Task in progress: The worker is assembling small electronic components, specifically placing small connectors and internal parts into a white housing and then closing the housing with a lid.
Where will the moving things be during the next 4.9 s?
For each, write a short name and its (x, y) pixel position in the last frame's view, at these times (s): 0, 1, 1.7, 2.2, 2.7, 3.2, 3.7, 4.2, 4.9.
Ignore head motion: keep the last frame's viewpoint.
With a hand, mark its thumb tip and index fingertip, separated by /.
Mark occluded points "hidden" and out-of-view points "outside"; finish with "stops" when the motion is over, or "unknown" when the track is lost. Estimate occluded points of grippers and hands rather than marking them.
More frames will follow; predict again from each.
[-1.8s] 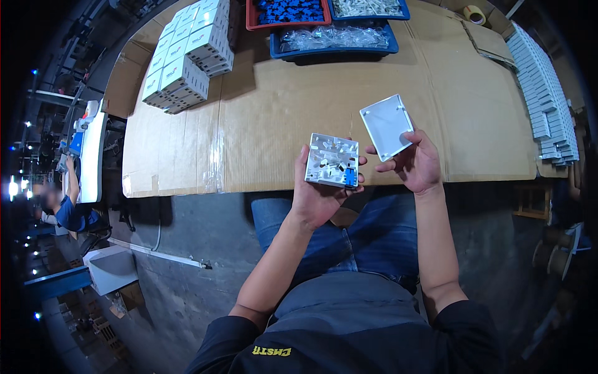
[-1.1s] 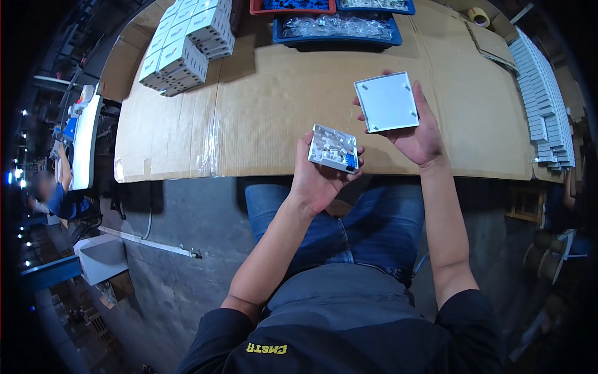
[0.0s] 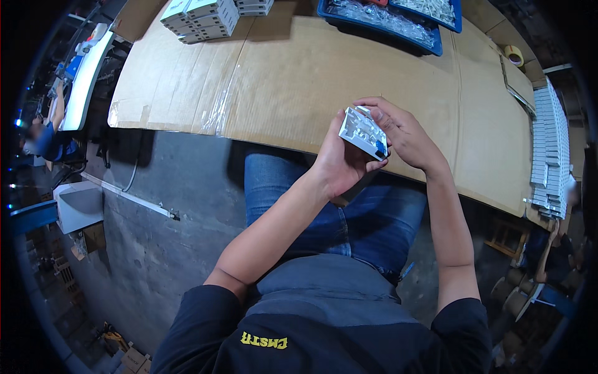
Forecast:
white housing base with blue connector: (363, 134) (368, 132) (363, 133) (359, 133) (360, 136) (358, 140) (367, 134) (352, 136) (379, 146)
white square housing lid: (363, 110) hidden hidden hidden hidden hidden hidden (358, 131) (385, 152)
left hand: (343, 110)/(380, 118) (356, 114)/(385, 122) (353, 116)/(381, 123) (354, 120)/(378, 122) (352, 117)/(377, 122) (347, 117)/(372, 123) (348, 113)/(378, 120) (342, 114)/(371, 119) (388, 160)/(391, 145)
right hand: (373, 110)/(358, 107) (370, 100)/(366, 128) (362, 104)/(357, 123) (356, 102)/(361, 130) (357, 105)/(365, 137) (351, 113)/(361, 142) (367, 112)/(351, 111) (362, 142)/(355, 110) (377, 180)/(408, 122)

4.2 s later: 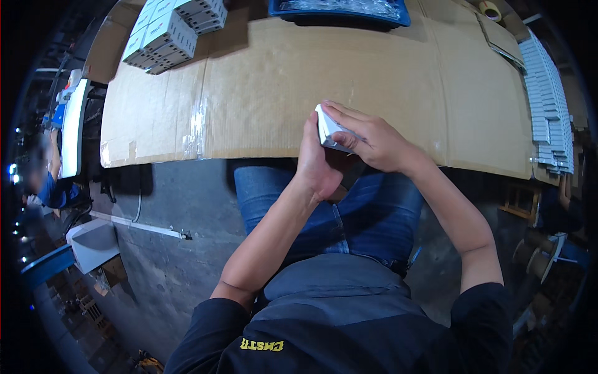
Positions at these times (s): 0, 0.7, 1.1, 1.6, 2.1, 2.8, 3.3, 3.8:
white housing base with blue connector: (329, 133) (356, 139) (361, 144) (358, 151) (358, 109) (346, 117) (347, 140) (351, 140)
white square housing lid: (333, 127) (363, 144) (364, 150) (362, 157) (356, 128) (339, 133) (346, 152) (350, 147)
left hand: (314, 112)/(347, 110) (366, 154)/(370, 135) (372, 160)/(375, 126) (364, 176)/(380, 124) (335, 134)/(314, 89) (316, 135)/(316, 105) (344, 164)/(342, 127) (346, 163)/(347, 133)
right hand: (337, 139)/(326, 106) (360, 176)/(381, 108) (393, 145)/(379, 126) (383, 157)/(371, 130) (373, 135)/(378, 109) (363, 135)/(364, 105) (354, 164)/(359, 129) (357, 160)/(362, 131)

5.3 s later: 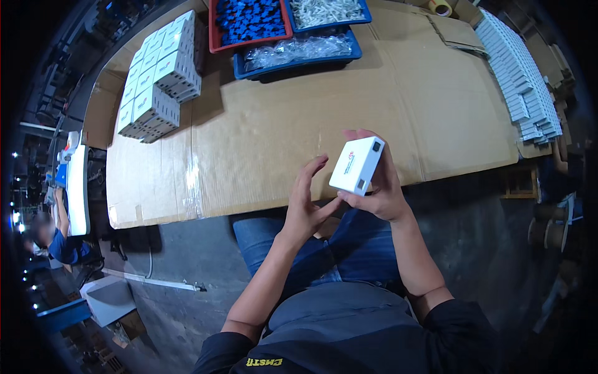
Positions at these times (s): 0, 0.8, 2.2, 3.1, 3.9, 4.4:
white housing base with blue connector: (364, 166) (463, 107) outside (487, 60) stops
white square housing lid: (352, 165) (461, 100) outside (487, 60) stops
closed white housing box: hidden hidden (476, 44) (476, 44) (474, 34) (471, 32)
left hand: (342, 196)/(327, 161) (330, 169)/(328, 156) (341, 177)/(341, 169) (342, 173)/(343, 164) (345, 170)/(342, 166) (348, 166)/(344, 165)
right hand: (344, 199)/(359, 134) (441, 126)/(427, 103) (458, 2)/(457, 7) (481, 72)/(493, 75) (469, 34)/(486, 38) (463, 29)/(483, 36)

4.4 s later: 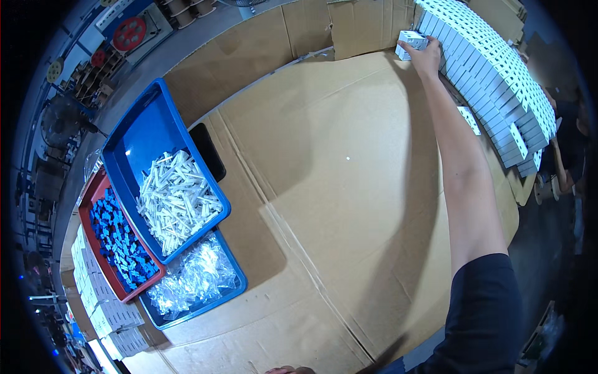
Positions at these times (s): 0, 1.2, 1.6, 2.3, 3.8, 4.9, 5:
white housing base with blue connector: (469, 121) (469, 121) (469, 121) (462, 89) (432, 66) (421, 51) (422, 51)
white square housing lid: (469, 119) (469, 119) (469, 119) (462, 87) (432, 64) (420, 49) (421, 49)
right hand: (399, 42)/(429, 37) (400, 49)/(430, 45) (440, 79)/(444, 67) (449, 87)/(464, 76) (434, 51)/(437, 54) (408, 57)/(432, 53) (409, 57)/(432, 53)

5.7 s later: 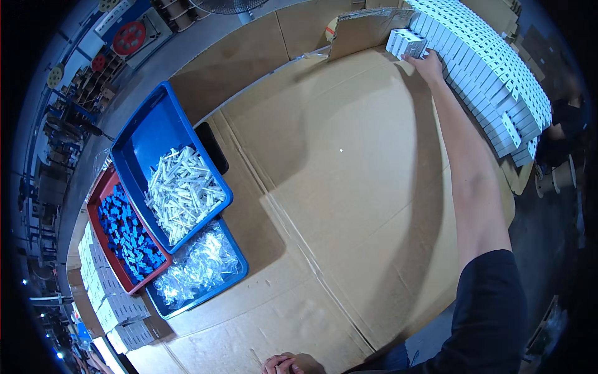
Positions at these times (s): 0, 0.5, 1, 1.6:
right hand: (402, 57)/(428, 52) (411, 76)/(428, 63) (435, 230)/(438, 218) (351, 339)/(350, 332)

